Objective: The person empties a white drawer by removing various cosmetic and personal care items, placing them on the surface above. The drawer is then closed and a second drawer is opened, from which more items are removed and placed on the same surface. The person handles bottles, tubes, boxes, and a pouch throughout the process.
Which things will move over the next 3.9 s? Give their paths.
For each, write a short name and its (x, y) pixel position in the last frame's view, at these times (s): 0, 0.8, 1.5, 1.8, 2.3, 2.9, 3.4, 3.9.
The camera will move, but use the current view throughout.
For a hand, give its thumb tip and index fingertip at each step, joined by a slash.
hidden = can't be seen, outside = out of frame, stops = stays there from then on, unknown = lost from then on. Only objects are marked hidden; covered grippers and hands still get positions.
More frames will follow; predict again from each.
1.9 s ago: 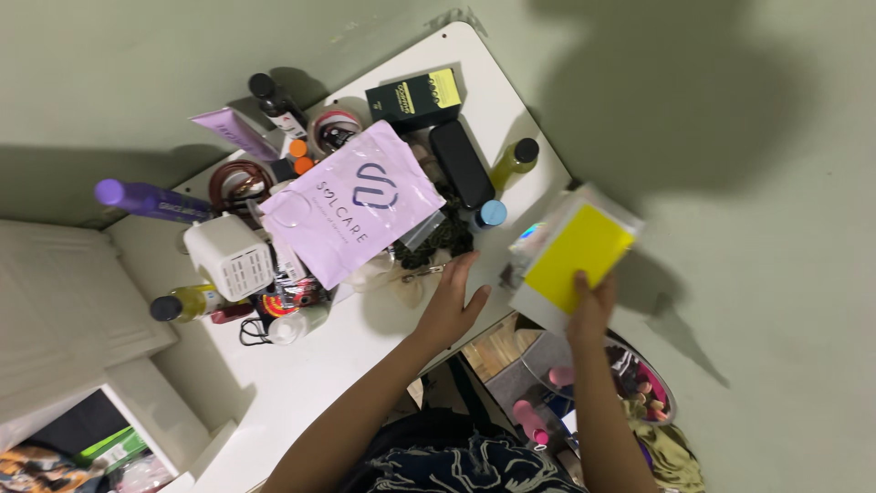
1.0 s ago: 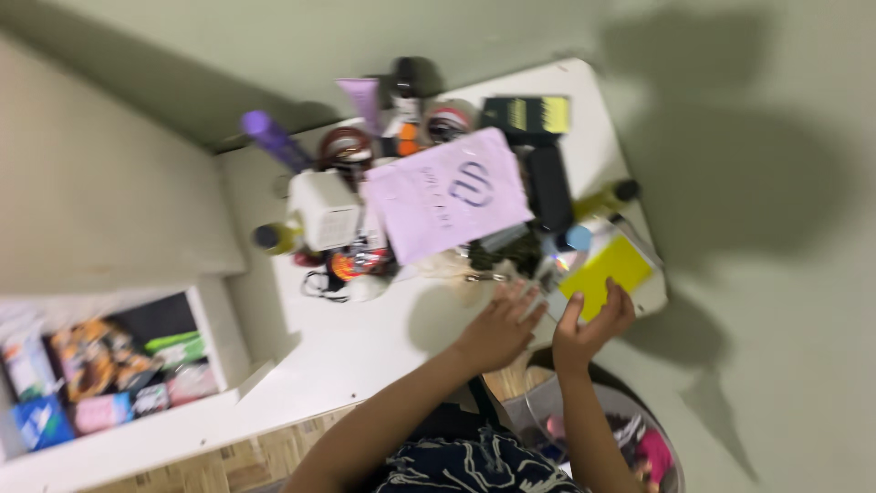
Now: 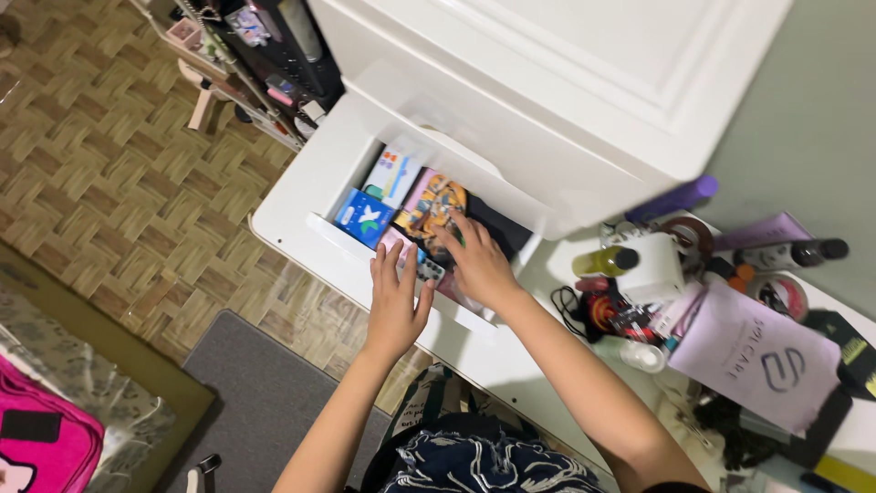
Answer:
orange patterned scrunchie: (434, 210) (404, 270) (414, 274) (415, 275) (393, 291) (371, 309) (377, 314) (376, 318)
clear phone case with black rim: (393, 175) (393, 175) (407, 177) (438, 194) (407, 270) (381, 286) (386, 292) (380, 295)
blue square packet: (364, 218) (364, 218) (364, 218) (364, 218) (364, 218) (377, 213) (415, 215) (379, 280)
left hand: (432, 283)/(415, 248) (388, 264)/(379, 242) (387, 258)/(399, 251) (387, 261)/(395, 252) (399, 269)/(406, 262) (372, 289)/(377, 279) stops
right hand: (460, 267)/(438, 226) (415, 232)/(421, 226) (414, 205)/(426, 186) (463, 218)/(456, 205) (451, 272)/(442, 265) (400, 213)/(406, 210) (456, 221)/(453, 215) (428, 253)/(432, 249)

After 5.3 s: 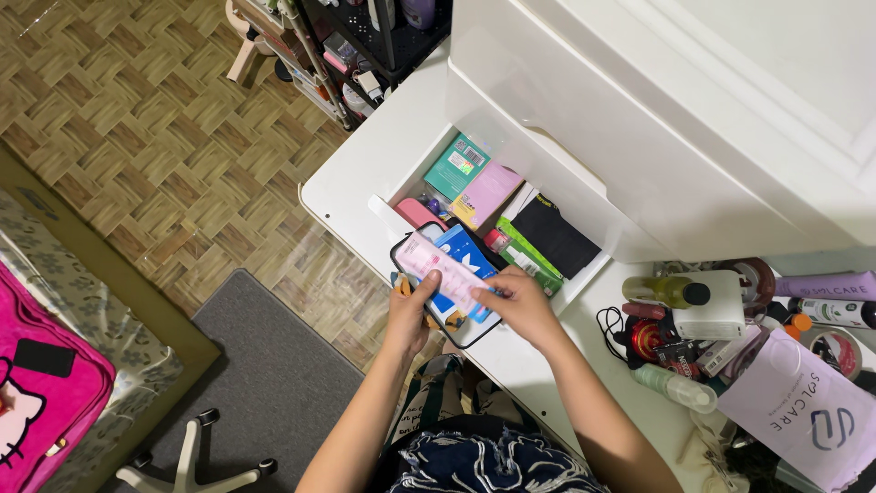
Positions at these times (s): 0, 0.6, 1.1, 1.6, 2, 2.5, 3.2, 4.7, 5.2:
orange patterned scrunchie: (407, 290) (387, 299) (392, 298) (408, 295) (481, 294) (634, 371) (690, 475) (831, 472) outside
clear phone case with black rim: (446, 289) (426, 297) (433, 297) (448, 296) (522, 310) (648, 407) outside outside outside
blue square packet: (465, 263) (449, 272) (458, 272) (482, 273) (585, 291) (779, 434) outside hidden hidden
pink and blue sachet: (443, 275) (424, 295) (432, 295) (450, 295) (529, 311) (666, 410) outside outside outside
small white remote: hidden (481, 259) (485, 258) (512, 237) (552, 299) (694, 410) outside outside outside
left hand: (435, 275)/(437, 267) (415, 290)/(414, 279) (422, 288)/(420, 276) (437, 288)/(436, 276) (510, 300)/(509, 282) (649, 391)/(646, 377) (688, 466)/(688, 448) (796, 468)/(762, 402) (765, 478)/(777, 427)
right hand: (474, 294)/(476, 292) (487, 279)/(503, 256) (487, 278)/(501, 249) (518, 256)/(518, 250) (555, 317)/(557, 290) (642, 418)/(644, 384) outside (800, 477)/(827, 481) (777, 448)/(828, 442)

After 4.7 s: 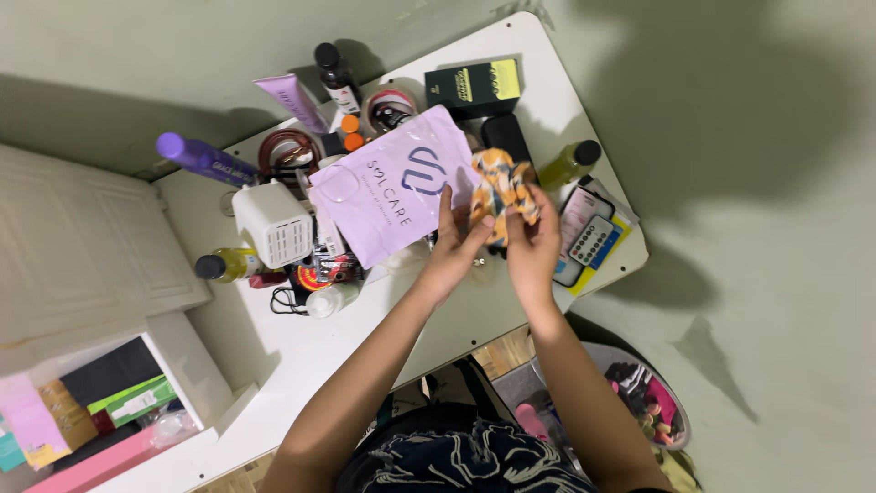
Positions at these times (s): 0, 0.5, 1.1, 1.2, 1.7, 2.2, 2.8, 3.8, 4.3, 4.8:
orange patterned scrunchie: (502, 193) (526, 204) stops
black cloth with yellow logo: (109, 373) (109, 373) (109, 373) (109, 373) (163, 334) (122, 392) (133, 487) (150, 455) (145, 454) (127, 454)
small green box: (138, 403) (138, 403) (138, 403) (138, 403) (138, 403) (138, 403) (138, 403) (136, 407) outside outside
left hand: (487, 224)/(446, 194) (446, 290)/(419, 239) (178, 426)/(158, 407) (148, 421)/(130, 405) (154, 351)/(133, 345) (147, 419)/(150, 396) outside/(112, 490) (149, 479)/(168, 461) (152, 481)/(172, 461) (129, 487)/(120, 477)
right hand: (511, 213)/(526, 188) (468, 226)/(472, 181) (197, 388)/(176, 370) (192, 386)/(173, 368) (217, 355)/(195, 334) (179, 383)/(173, 350) (186, 444)/(193, 433) (204, 376)/(182, 352) (142, 481)/(127, 447) (148, 480)/(133, 453)

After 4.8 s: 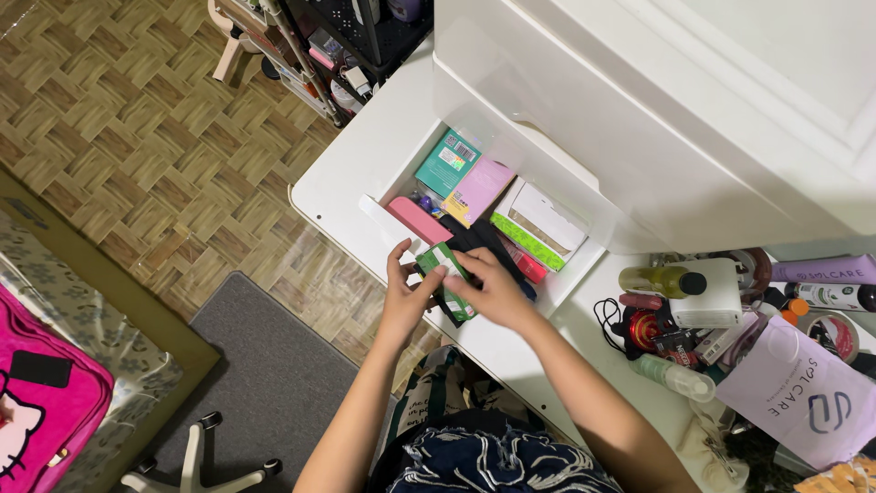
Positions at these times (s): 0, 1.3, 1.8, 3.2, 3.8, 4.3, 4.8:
black cloth with yellow logo: (472, 260) (457, 315) (481, 262) (523, 320) (698, 407) (847, 482) outside
small green box: (446, 282) (420, 287) (423, 294) (443, 311) (638, 370) (802, 408) outside
pink and yellow box: (479, 190) (464, 257) (458, 280) (480, 316) (666, 394) (816, 439) outside
black remote: hidden hidden hidden (544, 248) (735, 404) outside outside
left hand: (439, 271)/(408, 244) (411, 268)/(408, 246) (426, 279)/(408, 250) (475, 308)/(450, 256) (672, 387)/(646, 310) (846, 432)/(793, 368) outside/(869, 345)
right hand: (447, 283)/(449, 252) (493, 291)/(448, 281) (502, 331)/(444, 331) (550, 268)/(550, 241) (730, 409)/(721, 359) (846, 474)/outside outside

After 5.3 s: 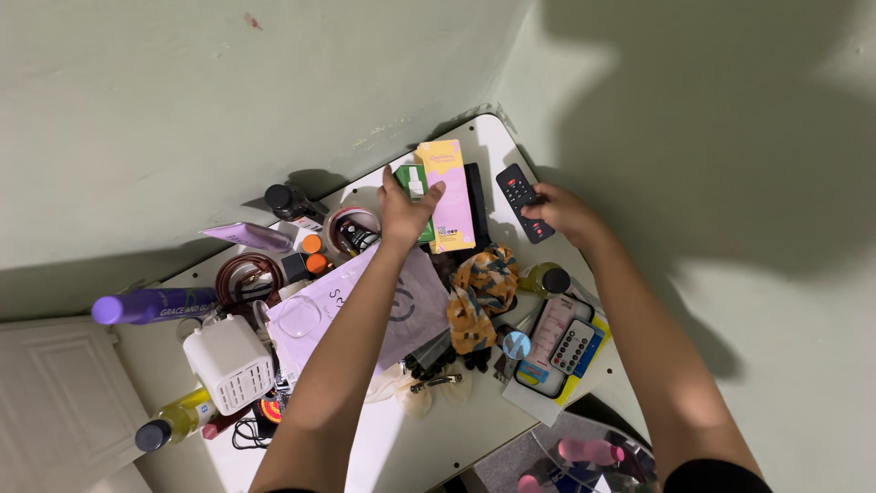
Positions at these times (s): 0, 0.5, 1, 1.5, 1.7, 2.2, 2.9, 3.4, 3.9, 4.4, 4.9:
black cloth with yellow logo: (474, 205) (473, 179) (473, 179) hidden hidden hidden hidden hidden hidden hidden hidden
black remote: (524, 203) (518, 225) (512, 231) hidden hidden hidden hidden hidden hidden hidden hidden
left hand: (442, 187)/(382, 166) (499, 232)/(497, 191) (493, 261)/(495, 218) (392, 390)/(360, 343) outside/(267, 462) outside outside outside outside outside outside
right hand: (523, 210)/(522, 199) (518, 235)/(519, 220) (517, 235)/(519, 219) (422, 278)/(420, 248) (274, 443)/(263, 398) outside outside outside outside outside outside

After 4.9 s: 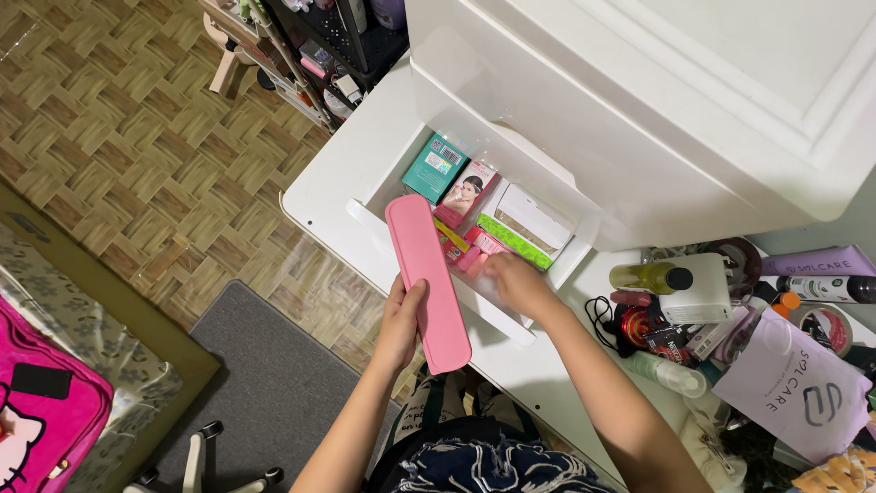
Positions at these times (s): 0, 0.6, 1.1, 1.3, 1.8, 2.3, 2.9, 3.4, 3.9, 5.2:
long pink case: (428, 283) (441, 279) (427, 281) (426, 283) (439, 288) (441, 301) (423, 300) (417, 304) (456, 319) (706, 399)
small clear plastic packet: (482, 278) (448, 294) (436, 301) (435, 303) (442, 309) (442, 328) (424, 326) (420, 333) (446, 347) (673, 414)
small jar with navy lid: hidden hidden (506, 288) (503, 283) (463, 257) (444, 273) (422, 273) (417, 278) (451, 291) (701, 360)
colourful pink and yellow pack: (454, 242) (454, 242) (454, 242) (454, 242) (454, 242) (454, 242) (458, 245) (457, 247) (530, 285) (762, 306)
left hand: (420, 283)/(423, 266) (428, 276)/(435, 256) (432, 285)/(426, 262) (430, 285)/(425, 265) (445, 295)/(431, 257) (451, 313)/(427, 252) (430, 315)/(411, 261) (426, 320)/(407, 263) (458, 337)/(445, 272) (683, 407)/(689, 335)
right hand: (493, 271)/(488, 272) (462, 259)/(458, 264) (501, 285)/(502, 261) (499, 300)/(505, 274) (465, 275)/(468, 233) (449, 295)/(439, 249) (475, 283)/(477, 250) (471, 282)/(478, 248) (561, 330)/(569, 291) (766, 363)/(803, 346)

